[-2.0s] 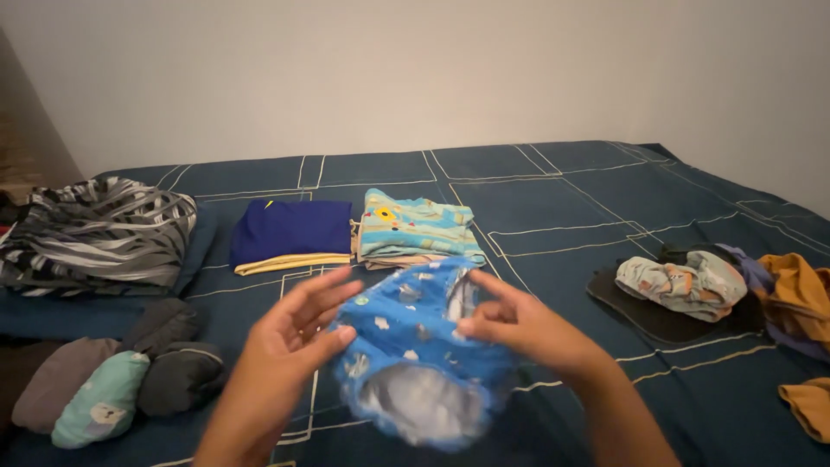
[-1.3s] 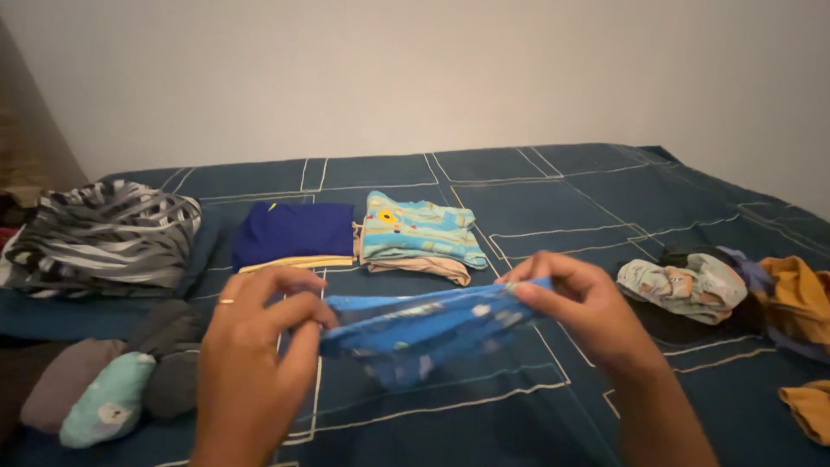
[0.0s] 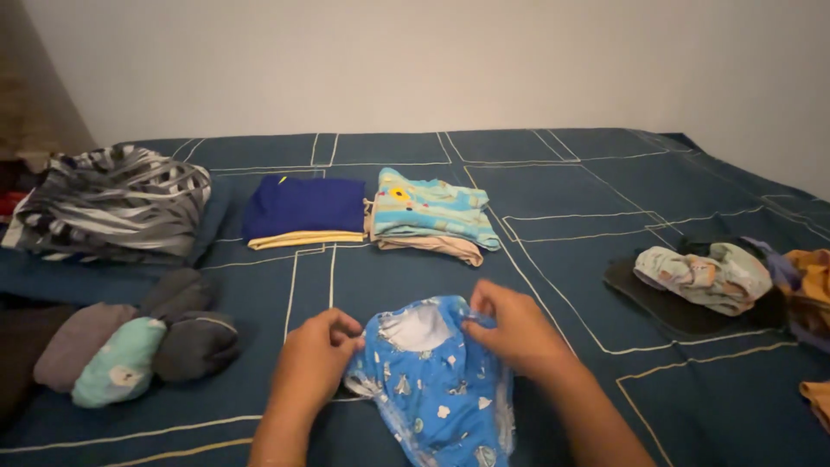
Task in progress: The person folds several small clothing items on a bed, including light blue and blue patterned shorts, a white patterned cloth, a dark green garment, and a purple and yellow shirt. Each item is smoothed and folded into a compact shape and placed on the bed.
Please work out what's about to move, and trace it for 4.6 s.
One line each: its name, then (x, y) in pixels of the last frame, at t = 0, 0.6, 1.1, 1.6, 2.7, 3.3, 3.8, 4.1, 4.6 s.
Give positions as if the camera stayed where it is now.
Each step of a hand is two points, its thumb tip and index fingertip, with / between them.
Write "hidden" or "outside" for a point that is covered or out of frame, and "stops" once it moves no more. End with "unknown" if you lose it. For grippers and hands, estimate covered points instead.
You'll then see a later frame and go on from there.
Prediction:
blue patterned underwear: (434, 383) (412, 417) (419, 427) (437, 433) (411, 301) (406, 317) (422, 292) (435, 279) (432, 270)
left hand: (358, 344)/(361, 337) (388, 344)/(367, 327) (397, 372)/(389, 360) (431, 406)/(402, 393) (404, 305)/(417, 297) (387, 311)/(391, 311) (425, 298)/(427, 282) (452, 299)/(406, 300) (429, 301)/(427, 292)
right hand: (463, 328)/(470, 321) (409, 367)/(388, 382) (416, 308)/(405, 348) (436, 414)/(427, 342) (431, 314)/(405, 301) (462, 329)/(401, 303) (435, 297)/(422, 299) (465, 301)/(469, 297) (442, 304)/(451, 268)

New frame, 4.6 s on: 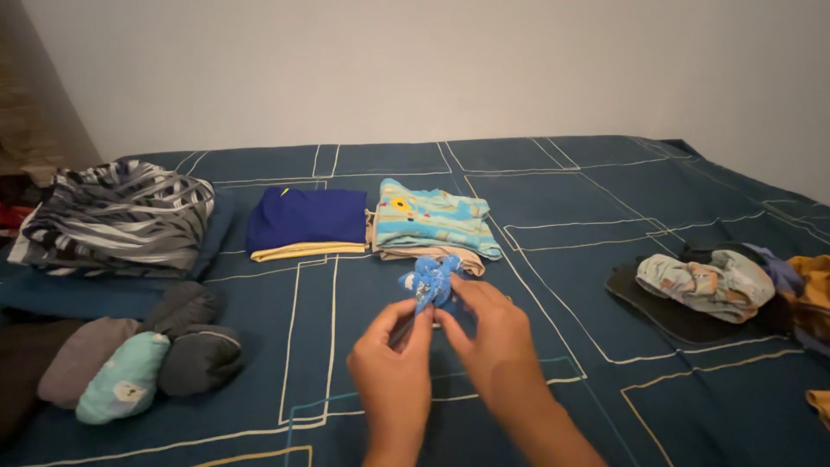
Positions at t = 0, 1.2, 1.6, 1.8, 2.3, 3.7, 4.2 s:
blue patterned underwear: (432, 282) (455, 364) (421, 319) (436, 336) (400, 348) (459, 353) (499, 380)
left hand: (429, 313)/(427, 304) (419, 343)/(415, 350) (424, 312)/(397, 327) (424, 301)/(407, 328) (383, 289)/(364, 335) (490, 355)/(479, 319) (477, 338)/(493, 355)
right hand: (442, 315)/(451, 279) (436, 351)/(439, 357) (405, 356)/(406, 324) (410, 347)/(414, 344) (409, 324)/(416, 334) (500, 273)/(506, 334) (487, 283)/(487, 342)

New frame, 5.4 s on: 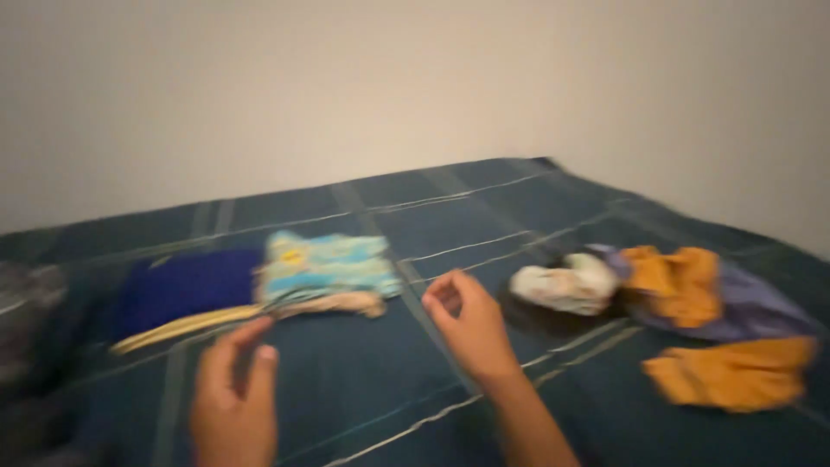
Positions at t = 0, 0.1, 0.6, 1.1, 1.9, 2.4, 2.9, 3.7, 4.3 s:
white patterned underwear: (564, 285) (564, 285) (546, 273) (332, 389) (350, 412) (325, 402) (311, 386) (336, 412) (339, 430)
left hand: (264, 352)/(262, 320) (383, 327)/(390, 303) (515, 281)/(530, 267) (273, 348)/(253, 350) (268, 447)/(228, 449) (259, 404)/(257, 406) (169, 394)/(182, 353) (285, 459)/(268, 434) outside
right hand: (427, 300)/(430, 301) (510, 270)/(508, 257) (573, 304)/(561, 266) (312, 366)/(336, 329) (395, 351)/(412, 351) (384, 342)/(398, 330) (395, 310)/(393, 292) (383, 390)/(377, 371) (350, 375)/(351, 384)

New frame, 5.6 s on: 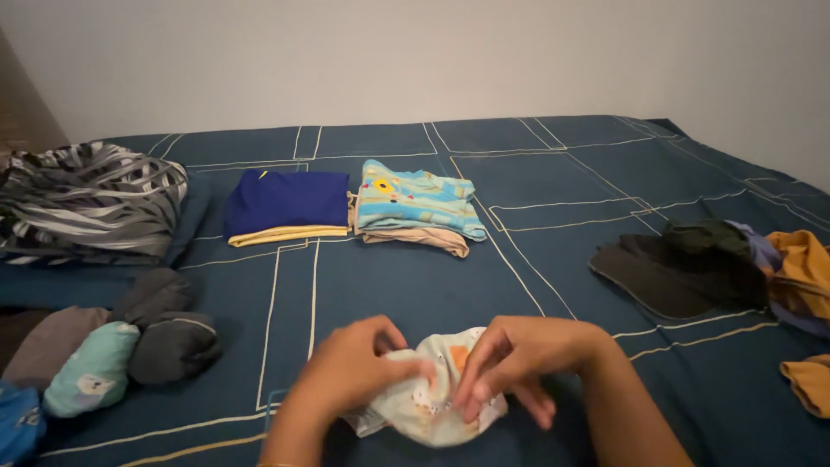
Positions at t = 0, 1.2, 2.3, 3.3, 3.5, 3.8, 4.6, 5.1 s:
white patterned underwear: (434, 387) (437, 375) (389, 300) (405, 271) (409, 269) (418, 283) (434, 320) (415, 319)
left hand: (431, 372)/(404, 354) (431, 369)/(384, 355) (385, 284)/(386, 280) (403, 289)/(394, 288) (404, 285)/(401, 280) (403, 286)/(413, 285) (408, 326)/(405, 329) (392, 276)/(390, 289)
right hand: (480, 398)/(455, 408) (451, 359)/(453, 328) (419, 328)/(400, 261) (415, 298)/(420, 250) (418, 295)/(426, 247) (429, 306)/(429, 253) (437, 285)/(426, 294) (412, 293)/(426, 298)

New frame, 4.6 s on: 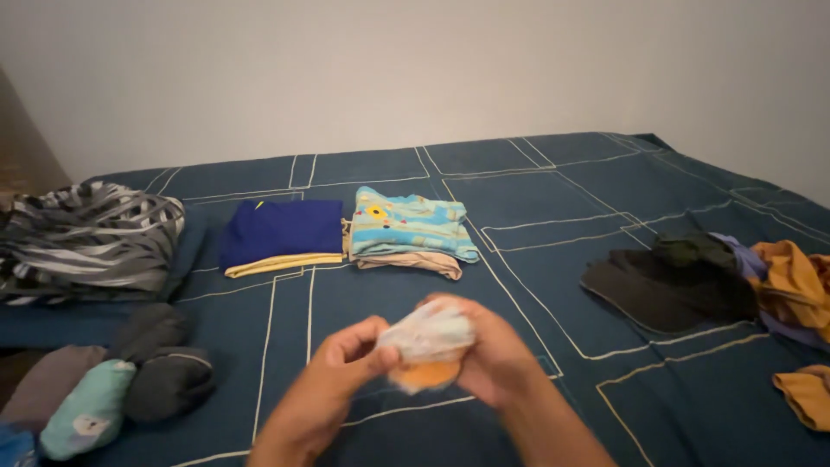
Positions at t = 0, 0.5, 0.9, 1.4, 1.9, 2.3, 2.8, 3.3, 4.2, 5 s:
white patterned underwear: (427, 345) (400, 346) (334, 332) (66, 363) hidden hidden hidden hidden hidden (83, 347)
purple and yellow shirt: (788, 292) (788, 292) (788, 292) (788, 292) (788, 292) outside outside (606, 182) outside (804, 324)
dark green underwear: (693, 252) (693, 252) (693, 252) (693, 252) (693, 252) (693, 252) (693, 252) (693, 252) (667, 244) (481, 287)
left hand: (400, 352)/(398, 355) (385, 303)/(384, 315) (356, 307)/(340, 302) (96, 375)/(73, 369) (411, 297)/(407, 268) (712, 311)/(731, 294) (679, 314)/(658, 259) (508, 214)/(486, 167) (667, 257)/(657, 251) (358, 185)/(357, 163)
right hand: (429, 310)/(418, 320) (404, 319)/(418, 323) (373, 324)/(374, 304) (117, 335)/(129, 322) (436, 249)/(438, 242) (794, 295)/(791, 286) outside (657, 88)/(698, 4) outside (512, 232)/(521, 218)

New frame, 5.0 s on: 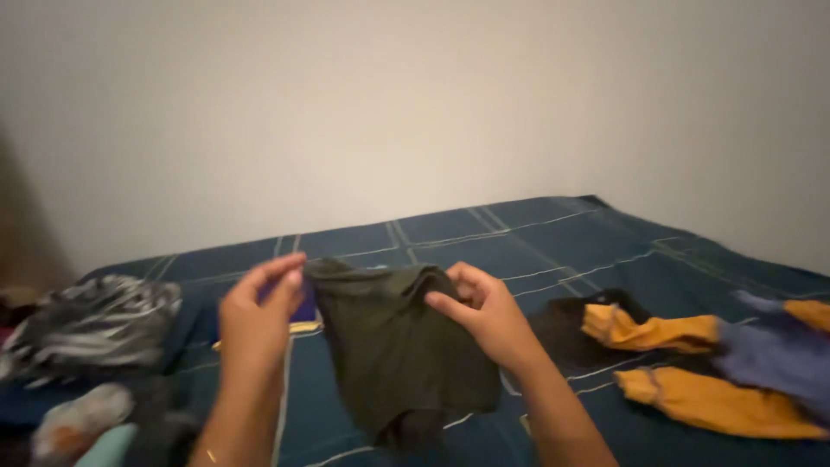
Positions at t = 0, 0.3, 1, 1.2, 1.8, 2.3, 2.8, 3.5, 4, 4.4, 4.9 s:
dark green underwear: (399, 348) (371, 437) (380, 456) (375, 457) (351, 424) (322, 362) (351, 451) (361, 452) outside outside outside
left hand: (300, 275)/(301, 258) (342, 396)/(346, 369) (363, 418)/(359, 403) (341, 436)/(332, 408) (270, 445)/(244, 429) (190, 361)/(199, 360) (294, 465)/outside outside/(281, 450) outside (339, 415)/(340, 427) outside/(367, 439)
right hand: (422, 302)/(431, 290) (348, 386)/(369, 369) (378, 429)/(389, 409) (402, 392)/(423, 398) (483, 351)/(485, 350) (459, 306)/(462, 301) (447, 399)/(439, 395) (351, 390)/(347, 383) outside outside/(363, 433) outside/(447, 457)

